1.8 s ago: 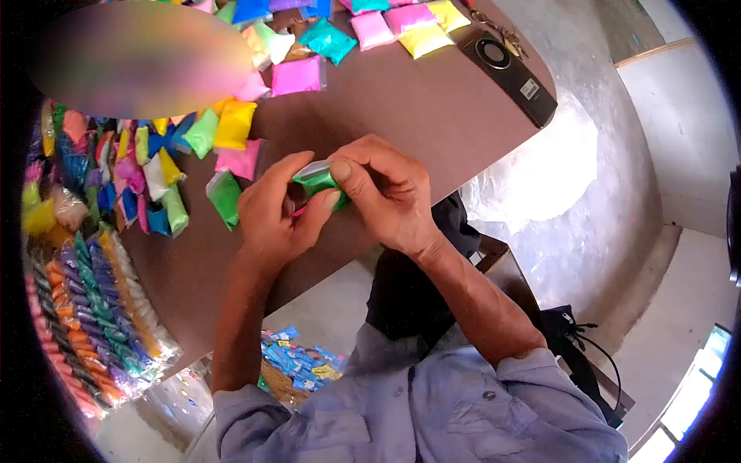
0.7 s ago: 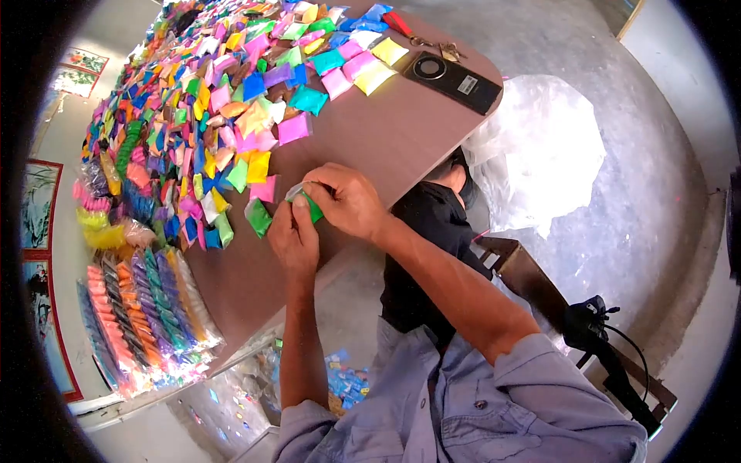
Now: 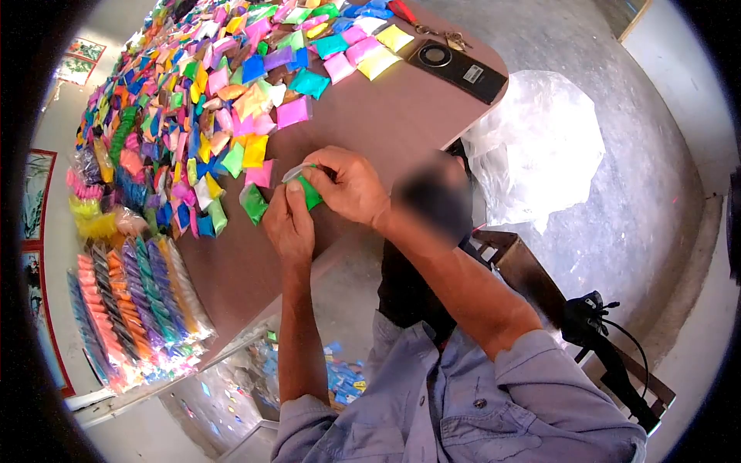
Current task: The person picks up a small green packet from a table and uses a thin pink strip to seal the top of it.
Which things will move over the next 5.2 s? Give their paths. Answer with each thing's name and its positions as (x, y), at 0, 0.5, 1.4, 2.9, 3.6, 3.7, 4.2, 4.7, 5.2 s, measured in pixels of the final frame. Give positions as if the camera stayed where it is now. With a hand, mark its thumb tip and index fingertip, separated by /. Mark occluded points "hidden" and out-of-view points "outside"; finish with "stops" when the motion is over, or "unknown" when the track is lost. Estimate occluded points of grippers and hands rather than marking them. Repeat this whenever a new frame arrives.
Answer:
left hand: (293, 184)/(297, 193) (293, 182)/(297, 192) (295, 182)/(297, 189) (311, 192)/(303, 187) (303, 194)/(298, 186) (300, 191)/(296, 182) stops

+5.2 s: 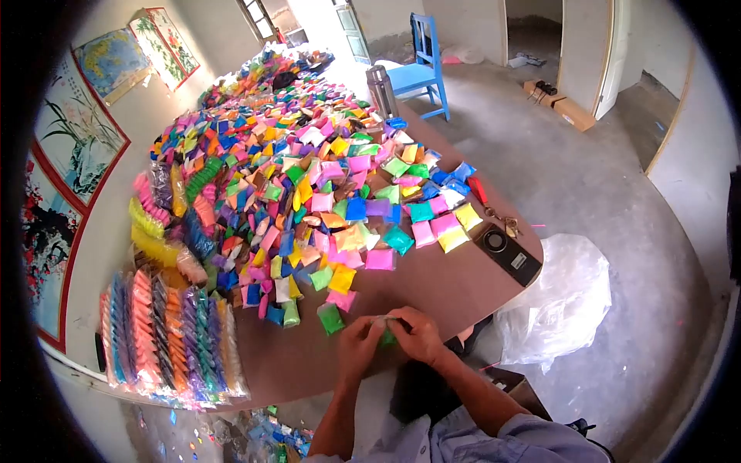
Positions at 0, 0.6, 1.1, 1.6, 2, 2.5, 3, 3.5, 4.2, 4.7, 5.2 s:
small green packet with clear top: (386, 331) (387, 331) (385, 331) (385, 331) (389, 324) (386, 325) (387, 321) (384, 320) (385, 314) (384, 318) (386, 324)

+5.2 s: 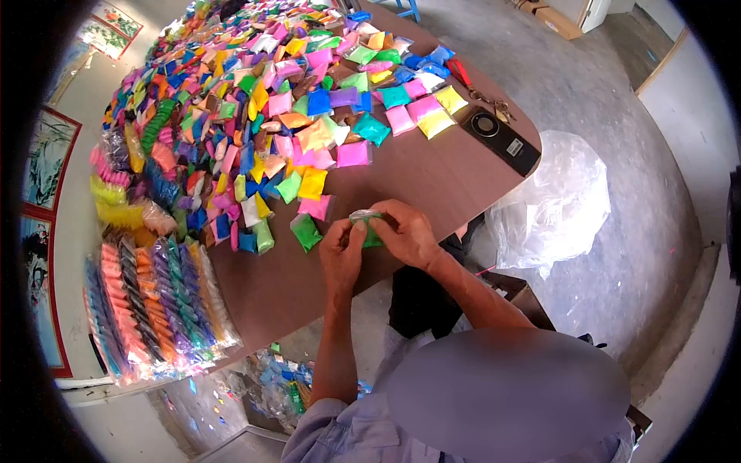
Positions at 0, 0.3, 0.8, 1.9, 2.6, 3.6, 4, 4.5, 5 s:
small green packet with clear top: (368, 228) (367, 225) (407, 217) (406, 223) stops
thin pink strip: hidden hidden (381, 234) (389, 236) (388, 215) (398, 203) (396, 211) (409, 210) (403, 219)
left hand: (360, 225)/(359, 222) (353, 223)/(351, 218) (370, 250)/(361, 240) (378, 249)/(373, 249) (380, 222)/(377, 221) (388, 207)/(385, 204) (385, 213)/(383, 210) (397, 214)/(396, 213) (394, 226)/(391, 224)
right hand: (374, 222)/(373, 213) (372, 219)/(371, 208) (416, 206)/(414, 190) (415, 243)/(407, 233) stops

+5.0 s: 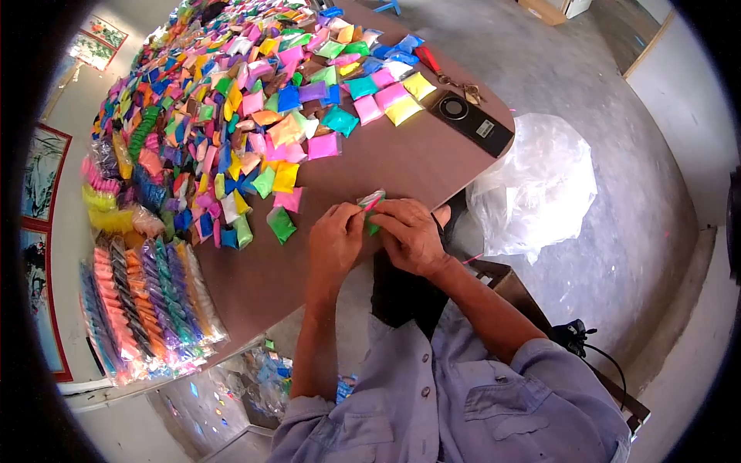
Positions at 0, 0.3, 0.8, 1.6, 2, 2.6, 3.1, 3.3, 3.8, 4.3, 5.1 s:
thin pink strip: (369, 206) (355, 202) (353, 205) (346, 203) (339, 204) (337, 202) (351, 211) (342, 204) (355, 195) (356, 209) (355, 206)
left hand: (361, 213)/(357, 211) (349, 209)/(345, 207) (347, 215)/(343, 214) (342, 214)/(340, 215) (335, 216)/(335, 216) (333, 216)/(333, 216) (347, 217)/(344, 219) (339, 214)/(335, 215) (347, 202)/(342, 204) (351, 218)/(348, 220) (352, 215)/(347, 216)
right hand: (388, 232)/(376, 218) (387, 233)/(375, 217) (388, 232)/(375, 217) (378, 238)/(374, 215) (375, 212)/(377, 193) (378, 215)/(379, 201) (373, 225)/(368, 209) stops

